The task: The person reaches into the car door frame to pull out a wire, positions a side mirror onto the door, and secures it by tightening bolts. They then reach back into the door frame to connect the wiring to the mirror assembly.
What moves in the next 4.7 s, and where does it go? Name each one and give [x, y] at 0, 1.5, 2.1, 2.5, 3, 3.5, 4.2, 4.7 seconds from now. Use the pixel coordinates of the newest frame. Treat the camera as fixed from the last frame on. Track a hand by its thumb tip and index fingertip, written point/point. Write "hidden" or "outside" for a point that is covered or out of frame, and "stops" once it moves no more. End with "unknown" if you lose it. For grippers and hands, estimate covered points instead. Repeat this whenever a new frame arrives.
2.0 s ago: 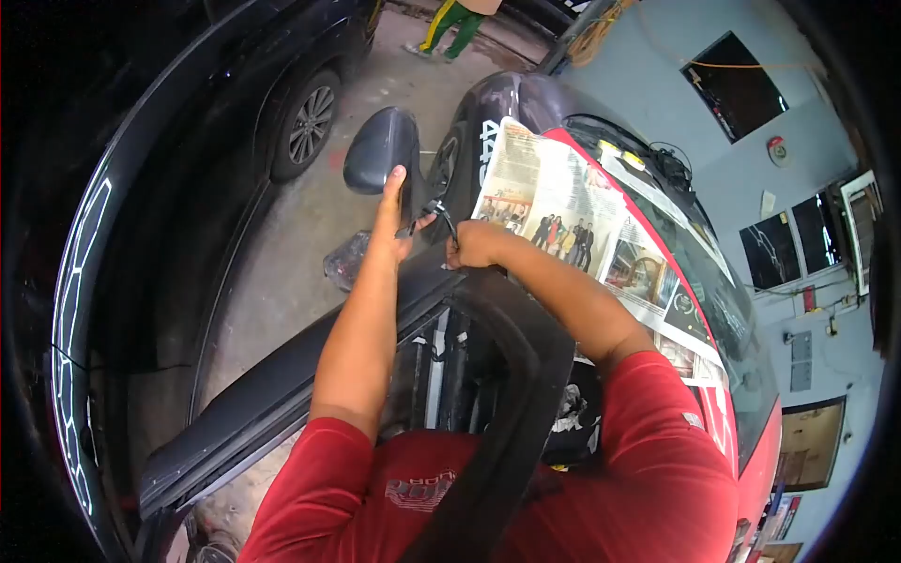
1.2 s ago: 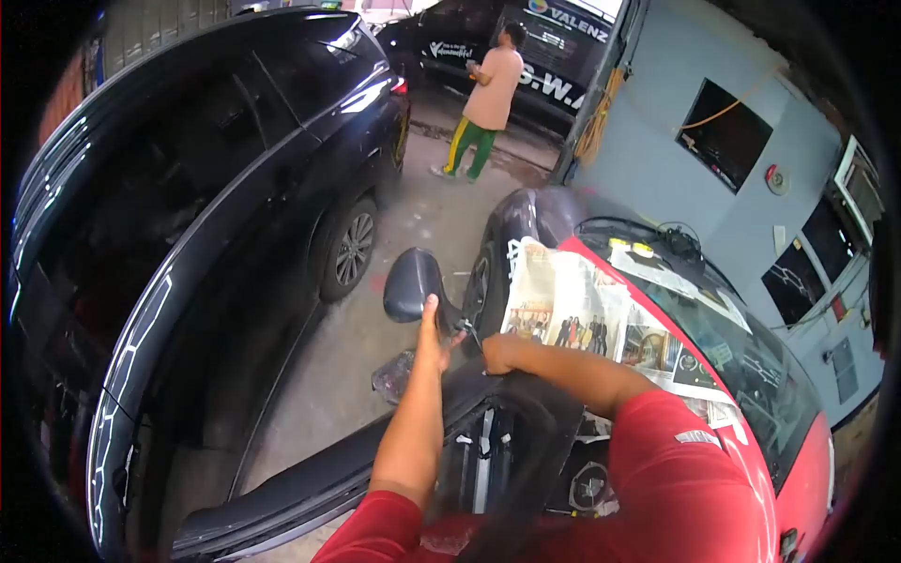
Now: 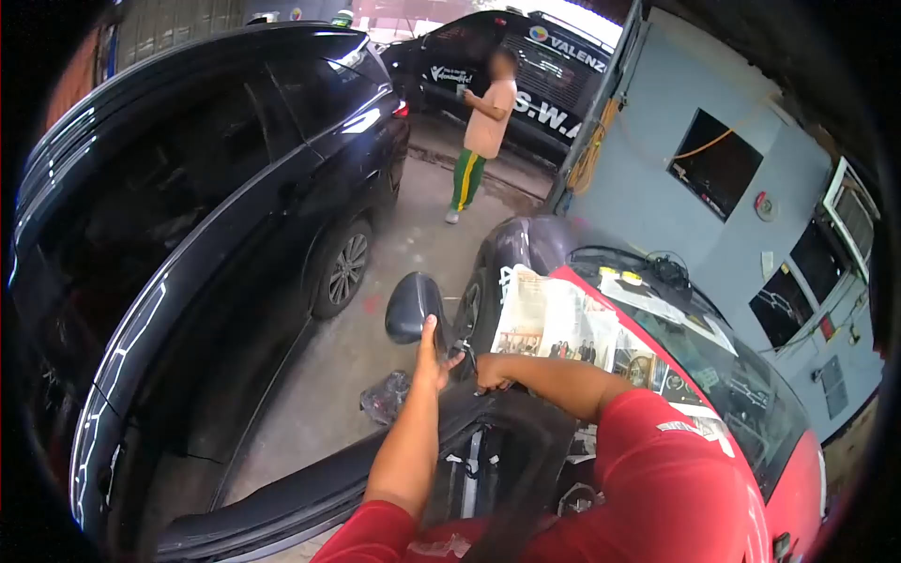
dark gray side mirror: [414, 308] [412, 312] [440, 309] [464, 327] [459, 325] [465, 323] [469, 326] [475, 328]
black mirror wire with white connector: [473, 358] [472, 357] [480, 364] [486, 424] [488, 423] [506, 430] [493, 427] [491, 426]
left hand: [432, 318]/[443, 321] [431, 320]/[442, 327] [456, 324]/[455, 331] [461, 327]/[471, 339] [478, 303]/[481, 317] [473, 314]/[473, 328] [471, 320]/[470, 330] [474, 331]/[470, 338]
right hand: [482, 390]/[489, 389] [481, 388]/[490, 383] [484, 374]/[489, 370] [490, 436]/[496, 424] [493, 424]/[488, 424] [513, 428]/[510, 425] [492, 428]/[497, 425] [487, 429]/[495, 427]

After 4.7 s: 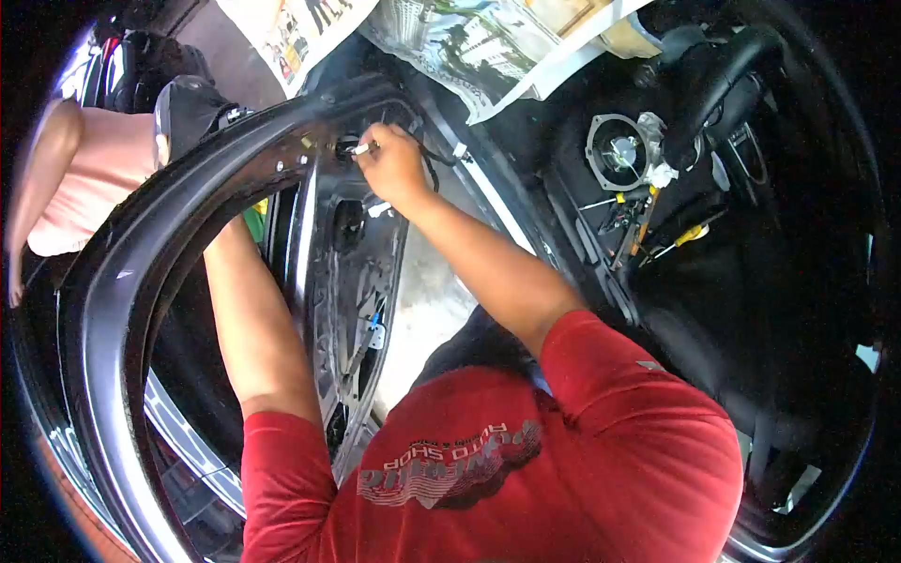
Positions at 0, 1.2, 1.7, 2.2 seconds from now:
dark gray side mirror: [190, 113] [190, 110] [207, 99] [212, 101]
black mirror wire with white connector: [358, 149] [362, 155] [379, 169] [391, 157]
left hand: [180, 125]/[213, 116] [179, 141]/[206, 127] [189, 131]/[223, 113] [200, 123]/[219, 115]
right hand: [355, 158]/[364, 146] [344, 158]/[347, 151] [367, 168]/[357, 156] [379, 146]/[375, 138]

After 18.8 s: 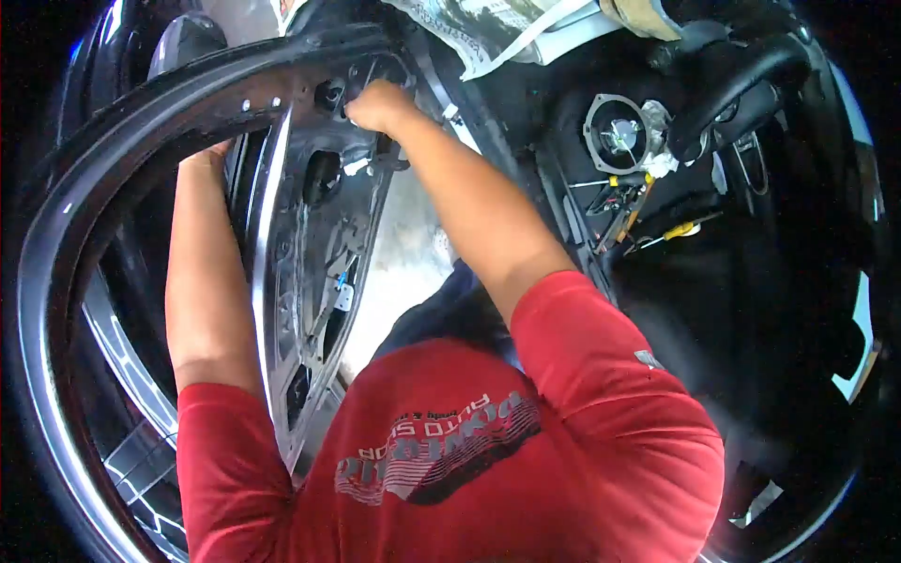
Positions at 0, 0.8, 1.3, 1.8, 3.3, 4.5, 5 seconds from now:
dark gray side mirror: [189, 42] [185, 59] [182, 56] [165, 97] [170, 69] hidden hidden
black mirror wire with white connector: [342, 106] [355, 120] [358, 118] hidden hidden hidden hidden
left hand: [185, 83]/[208, 67] [195, 83]/[229, 70] [207, 75]/[250, 66] [167, 80]/[212, 72] [189, 56]/[222, 58] unknown
right hand: [356, 110]/[366, 103] [360, 123]/[370, 124] [370, 121]/[377, 123] [363, 109]/[360, 99] [355, 129]/[369, 104] [359, 109]/[339, 105] [364, 105]/[345, 93]

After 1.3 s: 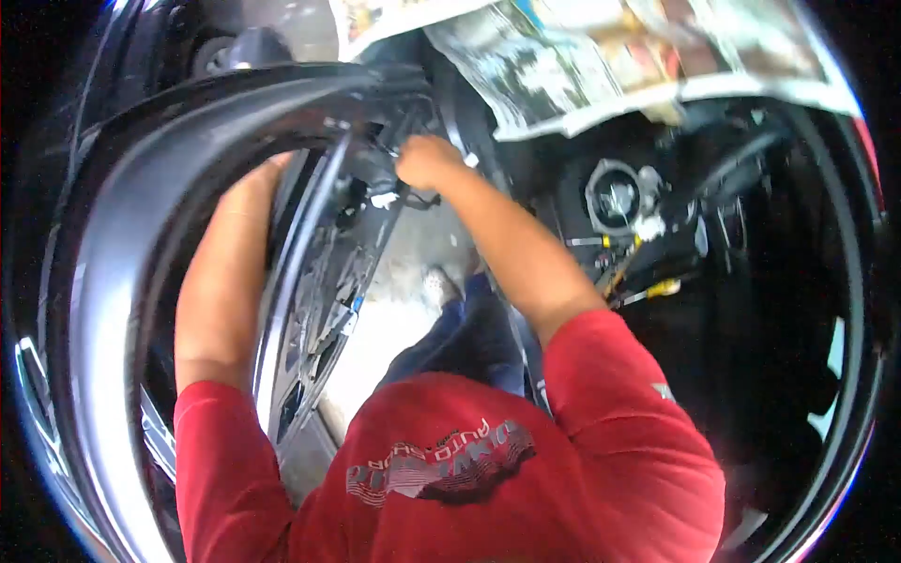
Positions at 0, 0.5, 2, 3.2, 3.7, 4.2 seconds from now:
dark gray side mirror: [258, 49] [223, 85] [235, 58] hidden hidden hidden
left hand: [283, 78]/[314, 82] [237, 68]/[272, 76] [264, 52]/[286, 65] unknown
right hand: [405, 159]/[410, 162] [399, 146]/[396, 136] [394, 165]/[407, 143] [401, 147]/[382, 139] [408, 144]/[390, 129] [411, 140]/[389, 128]

